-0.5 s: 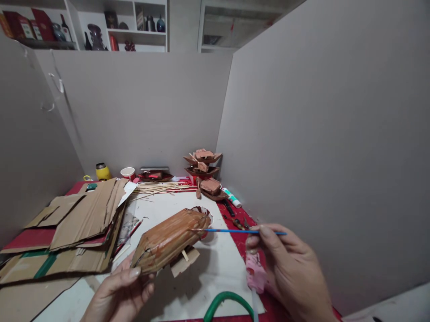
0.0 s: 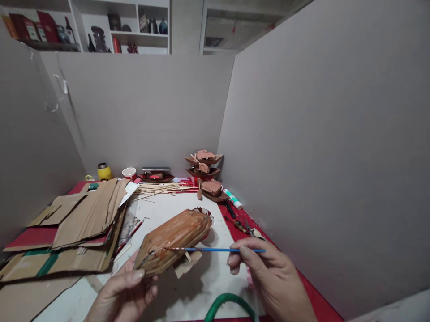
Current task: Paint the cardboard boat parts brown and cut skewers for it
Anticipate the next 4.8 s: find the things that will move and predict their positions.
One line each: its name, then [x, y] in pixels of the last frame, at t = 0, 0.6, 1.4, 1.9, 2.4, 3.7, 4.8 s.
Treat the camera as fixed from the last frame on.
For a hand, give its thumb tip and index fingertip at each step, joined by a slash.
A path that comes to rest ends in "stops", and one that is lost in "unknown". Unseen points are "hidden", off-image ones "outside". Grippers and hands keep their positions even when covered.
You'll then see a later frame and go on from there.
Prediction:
brown cardboard boat: [173, 241] [172, 237] [171, 237] [173, 242] [180, 257] [180, 302] [180, 299]
thin blue paintbrush: [214, 250] [207, 261] [214, 250] [226, 237] [235, 241] [209, 273] [211, 259]
left hand: [149, 273]/[145, 241] [153, 278]/[150, 244] [147, 285]/[149, 251] [151, 285]/[151, 250] [148, 263]/[143, 255] [153, 263]/[150, 245] [148, 260]/[145, 244]
right hand: [236, 244]/[229, 250] [227, 255]/[223, 259] [239, 238]/[232, 244] [247, 235]/[240, 239] [260, 238]/[253, 239] [226, 245]/[228, 265] [230, 238]/[230, 256]

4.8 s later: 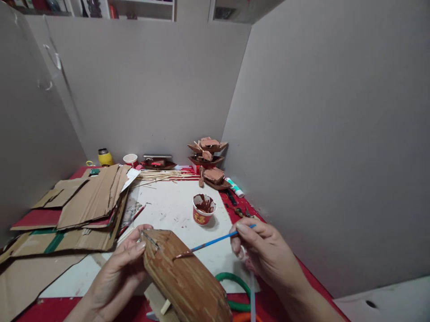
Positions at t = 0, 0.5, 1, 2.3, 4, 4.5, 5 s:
brown cardboard boat: [183, 277] [185, 273] [186, 261] [168, 243] [165, 235] [171, 241] [179, 255]
thin blue paintbrush: [214, 241] [240, 256] [234, 251] [221, 204] [245, 203] [229, 223] [223, 228]
left hand: [152, 242]/[148, 227] [150, 238]/[145, 228] [153, 240]/[147, 232] [145, 245]/[142, 222] [137, 225]/[133, 216] [140, 228]/[137, 218] [148, 233]/[145, 224]
right hand: [235, 222]/[233, 239] [263, 229]/[255, 244] [250, 237]/[242, 248] [222, 201]/[220, 203] [260, 192]/[255, 201] [243, 205]/[239, 213] [239, 209]/[234, 218]

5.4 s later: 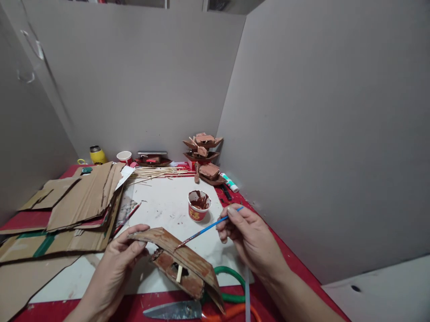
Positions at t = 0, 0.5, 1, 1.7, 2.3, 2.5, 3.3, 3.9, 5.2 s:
brown cardboard boat: [180, 262] [179, 261] [171, 248] [171, 247] [172, 247] [174, 250] [159, 238] [175, 251] [162, 241]
thin blue paintbrush: [209, 227] [208, 230] [242, 241] [236, 240] [237, 240] [225, 240] [251, 240] [228, 244] [256, 245]
left hand: [147, 239]/[145, 227] [144, 238]/[143, 227] [135, 231]/[133, 222] [136, 231]/[133, 221] [136, 233]/[132, 221] [138, 235]/[135, 223] [125, 227]/[117, 215] [137, 234]/[133, 223] [129, 229]/[123, 218]
right hand: [228, 207]/[222, 217] [230, 216]/[223, 225] [258, 234]/[245, 238] [256, 233]/[243, 236] [259, 235]/[246, 238] [248, 240]/[234, 238] [278, 238]/[263, 239] [252, 245]/[239, 242] [280, 236]/[265, 243]

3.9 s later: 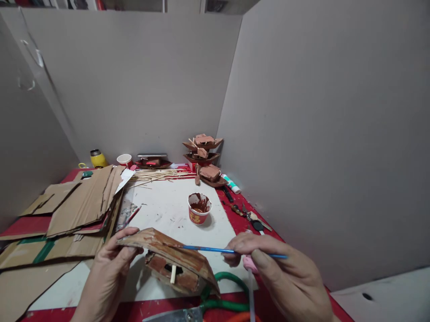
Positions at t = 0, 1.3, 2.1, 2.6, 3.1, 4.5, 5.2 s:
brown cardboard boat: [173, 257] [160, 246] [158, 245] [163, 248] [171, 261] [170, 260] [170, 258]
thin blue paintbrush: [226, 250] [254, 252] [252, 249] [244, 250] [221, 250] [224, 251] [214, 259]
left hand: [134, 240]/[131, 228] [126, 235]/[121, 223] [121, 236]/[114, 225] [126, 237]/[121, 227] [137, 251]/[133, 237] [135, 249]/[131, 235] [139, 253]/[133, 240]
right hand: [251, 252]/[237, 249] [279, 243]/[263, 250] [280, 236]/[265, 244] [266, 241]/[252, 246] [246, 251]/[233, 247] [252, 254]/[240, 250] [243, 262]/[230, 256]

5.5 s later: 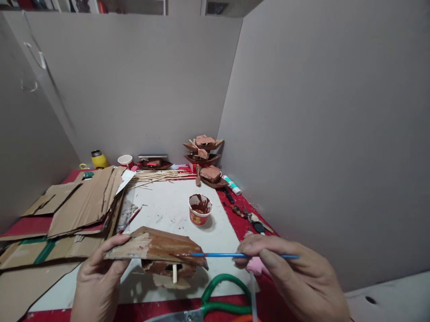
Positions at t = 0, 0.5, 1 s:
thin blue paintbrush: [236, 256] [219, 261] [229, 255]
left hand: [130, 248]/[125, 238] [140, 257]/[132, 245] [133, 262]/[127, 254]
right hand: [259, 252]/[245, 252] [249, 264]/[232, 258] [251, 256]/[240, 253]

